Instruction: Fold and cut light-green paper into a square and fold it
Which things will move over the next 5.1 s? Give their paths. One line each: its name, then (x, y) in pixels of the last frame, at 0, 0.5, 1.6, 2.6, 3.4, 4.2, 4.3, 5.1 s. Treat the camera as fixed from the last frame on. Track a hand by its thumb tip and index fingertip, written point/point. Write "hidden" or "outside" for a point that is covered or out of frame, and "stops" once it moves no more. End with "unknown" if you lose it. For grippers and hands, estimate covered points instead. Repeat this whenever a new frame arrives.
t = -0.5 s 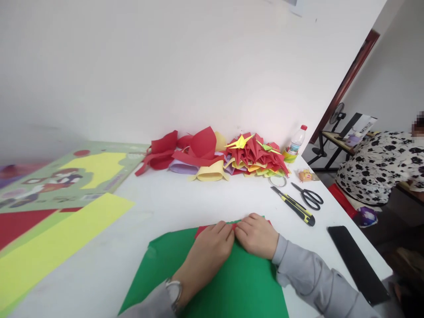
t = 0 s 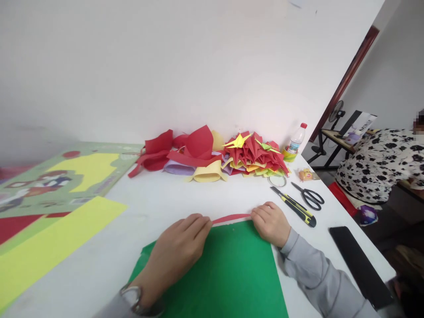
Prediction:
red paper strip: (231, 217) (228, 209) (201, 227) (224, 217) (218, 219) (226, 235) (227, 237) (233, 235)
left hand: (202, 229)/(213, 227) (188, 216)/(189, 220) (214, 241)/(224, 234) (188, 207)/(188, 215) (205, 228)/(199, 227) (220, 239)/(221, 241) (218, 240)/(221, 238) (208, 238)/(215, 235)
right hand: (253, 216)/(250, 219) (264, 206)/(261, 210) (243, 230)/(240, 229) (263, 215)/(254, 205) (271, 201)/(266, 203) (236, 234)/(231, 228) (237, 235)/(231, 233) (241, 239)/(238, 244)

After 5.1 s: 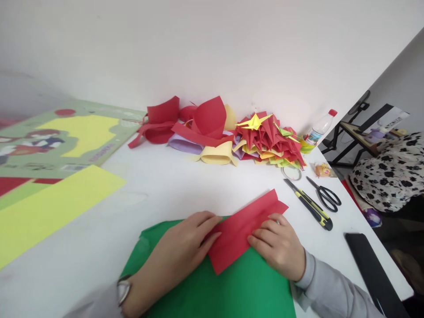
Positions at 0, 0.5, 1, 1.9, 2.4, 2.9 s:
red paper strip: (243, 230) (244, 231) (242, 231) (248, 218) (250, 216) (232, 186)
left hand: (216, 230)/(223, 225) (215, 232)/(222, 238) (218, 232)/(224, 230) (220, 228)/(228, 223) (219, 228)/(226, 222) (194, 202)/(197, 197)
right hand: (254, 238)/(249, 241) (254, 239)/(251, 242) (254, 239)/(251, 240) (264, 227)/(257, 225) (266, 227)/(258, 223) (267, 226)/(258, 219)

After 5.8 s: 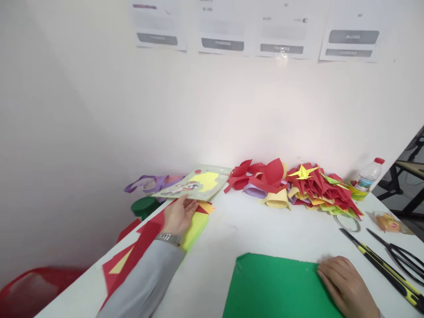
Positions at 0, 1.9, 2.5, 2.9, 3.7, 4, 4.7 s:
plastic pack of colored paper: (195, 184) hidden (250, 290) (255, 290) (259, 296) stops
right hand: (323, 274)/(316, 271) (342, 278)/(324, 276) (321, 293)/(313, 287) (326, 294)/(326, 303) outside outside unknown

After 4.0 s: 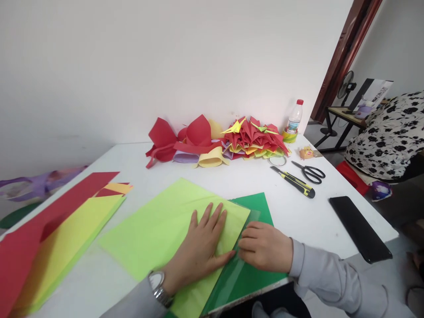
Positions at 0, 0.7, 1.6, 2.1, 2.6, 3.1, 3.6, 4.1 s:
left hand: (232, 250)/(228, 213) (229, 245)/(230, 213) (228, 248)/(231, 215) (229, 248)/(231, 214) (226, 257)/(230, 216) (226, 254)/(230, 216) unknown

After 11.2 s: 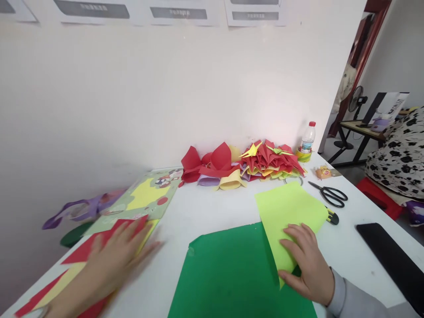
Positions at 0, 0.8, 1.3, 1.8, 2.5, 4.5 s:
light-green paper sheet: (288, 221) (285, 225) (282, 233) (264, 239) (251, 237) (251, 233)
left hand: (151, 234)/(154, 225) (253, 236)/(257, 224) (265, 260)/(265, 234) (270, 307)/(252, 262) (266, 273)/(255, 259) (208, 254)/(220, 247)
right hand: (280, 267)/(280, 243) (265, 300)/(258, 258) (267, 303)/(260, 289) (277, 299)/(267, 281) (263, 317)/(252, 270) (281, 230)/(275, 225)

